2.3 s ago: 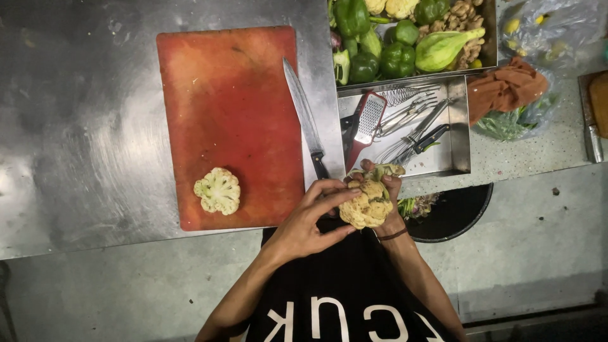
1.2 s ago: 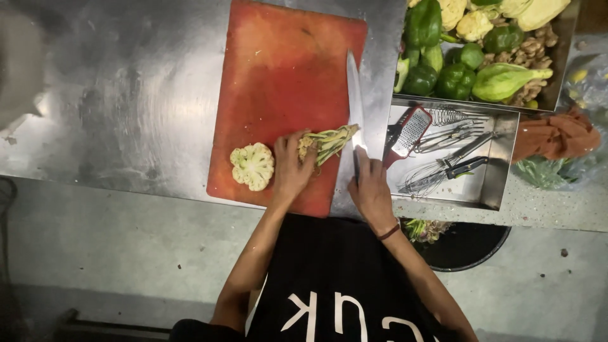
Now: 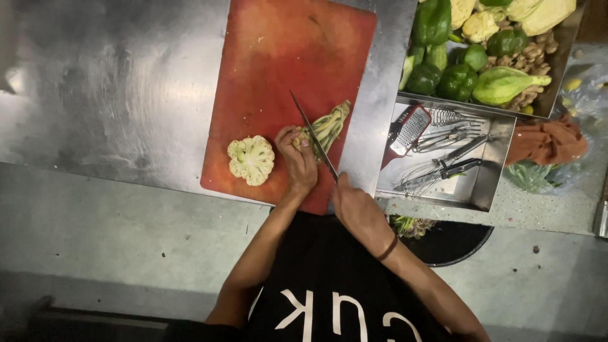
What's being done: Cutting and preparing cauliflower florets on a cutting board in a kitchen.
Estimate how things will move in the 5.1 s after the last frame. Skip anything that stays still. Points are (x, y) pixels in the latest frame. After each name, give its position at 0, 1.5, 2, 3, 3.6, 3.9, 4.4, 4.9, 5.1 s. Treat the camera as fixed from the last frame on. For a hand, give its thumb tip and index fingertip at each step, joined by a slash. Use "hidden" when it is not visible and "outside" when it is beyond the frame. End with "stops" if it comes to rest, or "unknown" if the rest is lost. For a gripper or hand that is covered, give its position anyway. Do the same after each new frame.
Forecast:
black-handled kitchen knife: (318, 144) (306, 138) (311, 142) (326, 147) (404, 174) (429, 213) (446, 214) (482, 214) (464, 193)
yellowish cauliflower head: (304, 141) (304, 141) (306, 140) (298, 152) (283, 150) (283, 150) (283, 150) (298, 142) (304, 146)
green cauliflower stalk: hidden hidden hidden (333, 121) (338, 129) (347, 149) (441, 256) (416, 218) (416, 218)
left hand: (305, 142)/(297, 134) (305, 140)/(297, 134) (301, 139)/(295, 132) (284, 144)/(284, 138) (340, 149)/(340, 116) (363, 168)/(365, 141) (482, 291)/(509, 260) (337, 162)/(339, 130) (348, 167)/(334, 136)
right hand: (337, 193)/(346, 191) (336, 181)/(344, 180) (334, 183)/(341, 175) (343, 181)/(348, 178) (396, 198)/(386, 204) (414, 231)/(405, 234) (420, 258)/(430, 246) (449, 238)/(452, 235) (439, 216)/(444, 211)

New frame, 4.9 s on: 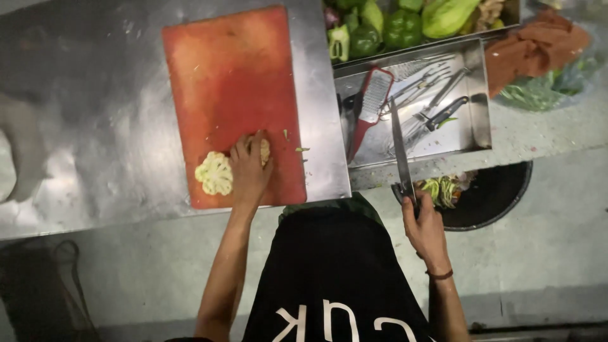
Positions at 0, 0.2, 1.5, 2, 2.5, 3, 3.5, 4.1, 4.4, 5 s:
black-handled kitchen knife: (403, 166) (365, 151) (294, 168) (278, 163) (266, 146) (288, 168) (269, 148) (271, 142) (296, 163) (274, 144)
yellowish cauliflower head: (259, 151) (263, 153) (285, 144) (265, 141) (260, 144) (263, 143) (264, 141) (267, 142) (270, 143) (271, 139)
left hand: (273, 159)/(258, 131) (280, 161)/(247, 139) (270, 143)/(257, 128) (257, 135)/(245, 129) (257, 136)/(245, 130) (254, 136)/(248, 130) (256, 139)/(249, 133) (257, 138)/(254, 134) (258, 136)/(258, 132) (259, 132)/(257, 128)
right hand: (406, 200)/(412, 196) (376, 181)/(384, 174) (303, 202)/(311, 194) (291, 195)/(300, 190) (290, 184)/(292, 174) (303, 198)/(312, 192) (288, 178)/(295, 176) (290, 173)/(294, 162) (305, 188)/(316, 184) (289, 170)/(298, 167)

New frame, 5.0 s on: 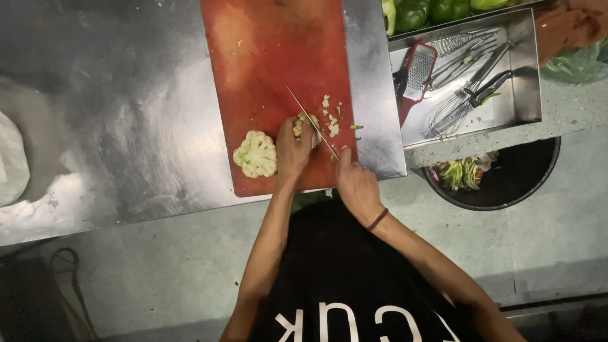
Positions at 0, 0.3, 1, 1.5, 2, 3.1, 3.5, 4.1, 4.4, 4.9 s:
black-handled kitchen knife: (320, 134) (324, 137) (337, 150) (329, 148) (331, 154) (328, 144) (338, 145) (330, 147) (330, 144) (344, 161)
yellowish cauliflower head: (305, 129) (304, 127) (314, 147) (313, 146) (313, 145) (312, 146) (311, 147) (310, 142) stops
left hand: (307, 122)/(302, 118) (306, 122)/(301, 117) (325, 162)/(312, 136) (323, 162)/(312, 144) (321, 160)/(312, 143) (322, 156)/(309, 143) (320, 162)/(315, 141) (321, 151)/(318, 142) stops
right hand: (337, 161)/(346, 158) (348, 175)/(352, 163) (352, 182)/(364, 178) (348, 179)/(359, 176) (346, 187)/(357, 185) (349, 172)/(356, 167) (356, 182)/(365, 179) (348, 182)/(358, 180) (348, 179)/(356, 176) (359, 189)/(368, 187)

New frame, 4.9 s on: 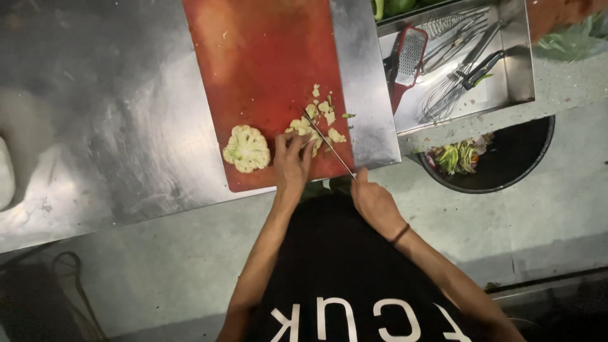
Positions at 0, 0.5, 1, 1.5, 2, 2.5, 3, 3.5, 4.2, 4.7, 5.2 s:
black-handled kitchen knife: (335, 154) (357, 140) (408, 147) (437, 164) (599, 239) (516, 188) (365, 144) (329, 154) (345, 168) (345, 156) (345, 159)
yellowish cauliflower head: (301, 134) (290, 147) (290, 147) (290, 147) (290, 147) (290, 147) (304, 153) (305, 151) (304, 149) (310, 150) (309, 152)
handful of cauliflower trimmings: (325, 116) (325, 116) (328, 118) (327, 137) (533, 171) hidden hidden hidden hidden hidden hidden
left hand: (313, 142)/(308, 134) (338, 148)/(315, 127) (352, 118)/(334, 100) (339, 127)/(332, 134) (558, 204)/(550, 189) (368, 163)/(359, 142) (311, 153)/(303, 137) (312, 144)/(302, 142) (310, 141)/(299, 141) (314, 155)/(300, 139) (317, 159)/(301, 132)
right hand: (352, 181)/(361, 178) (371, 172)/(379, 169) (405, 176)/(411, 181) (428, 185)/(430, 190) (557, 244)/(552, 251) (492, 203)/(490, 211) (374, 173)/(382, 170) (346, 184)/(357, 181) (362, 195)/(371, 193) (360, 186)/(371, 185) (361, 188)/(370, 185)

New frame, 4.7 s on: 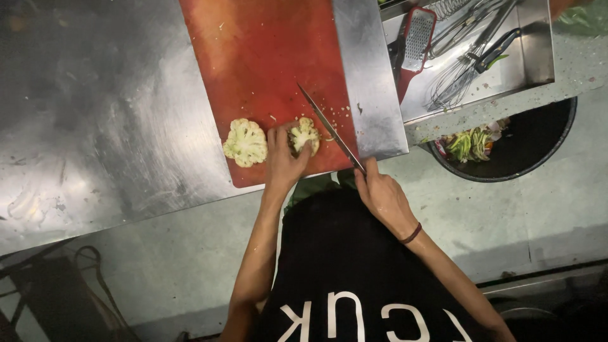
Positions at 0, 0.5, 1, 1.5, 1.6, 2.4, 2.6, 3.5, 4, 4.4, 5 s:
black-handled kitchen knife: (340, 142) (342, 144) (378, 139) (368, 144) (362, 146) (346, 144) (370, 133) (350, 100) stops
yellowish cauliflower head: (304, 136) (303, 138) (319, 140) (329, 134) (329, 135) (334, 126) (331, 123) (359, 152) (349, 155) (345, 147) (343, 149)
left hand: (309, 141)/(295, 124) (312, 145)/(294, 117) (312, 147)/(308, 137) (321, 155)/(307, 138) (321, 153)/(308, 134) (331, 147)/(317, 125) (331, 138)/(320, 122) (350, 160)/(344, 153) (352, 156)/(337, 141) (350, 153)/(338, 142) (338, 149)/(340, 138)
right hand: (357, 173)/(368, 171) (358, 175)/(368, 171) (382, 162)/(390, 161) (378, 169)/(386, 165) (375, 172)/(384, 167) (366, 171)/(375, 168) (372, 154)/(377, 160) (362, 124)/(355, 129) (364, 135)/(355, 135) (356, 135)/(347, 133) (362, 130)/(349, 138)

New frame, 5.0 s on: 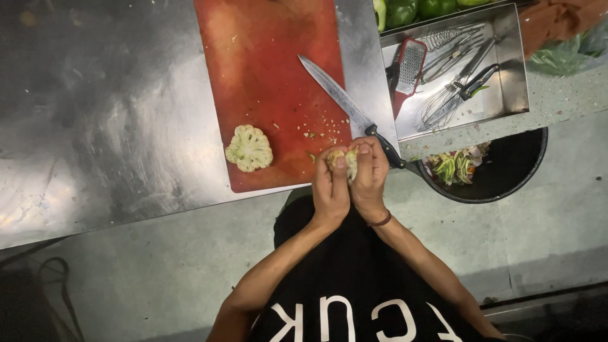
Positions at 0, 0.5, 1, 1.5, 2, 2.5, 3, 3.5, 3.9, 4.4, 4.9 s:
yellowish cauliflower head: (347, 161) (358, 162) (355, 165) (362, 172) (371, 189) (456, 215) (495, 246) (425, 186) (366, 178) (334, 180) (282, 172)
small cauliflower floret: hidden (317, 159) (330, 164) (336, 168) (353, 178) (398, 190) hidden hidden hidden hidden hidden
left hand: (341, 161)/(343, 151) (316, 152)/(326, 153) (337, 163)/(345, 155) (349, 171)/(347, 160) (351, 159)/(356, 171) (401, 174)/(399, 190) (504, 220)/(504, 211) (420, 174)/(428, 166) (355, 165)/(367, 157) (338, 173)/(339, 160) (289, 169)/(281, 154)
right hand: (365, 145)/(352, 151) (372, 145)/(358, 146) (356, 164)/(355, 146) (356, 163)/(357, 159) (361, 177)/(367, 174) (479, 210)/(468, 211) (528, 264)/(515, 243) (445, 199)/(442, 179) (393, 180)/(386, 168) (349, 188)/(348, 177) (347, 159)/(351, 136)

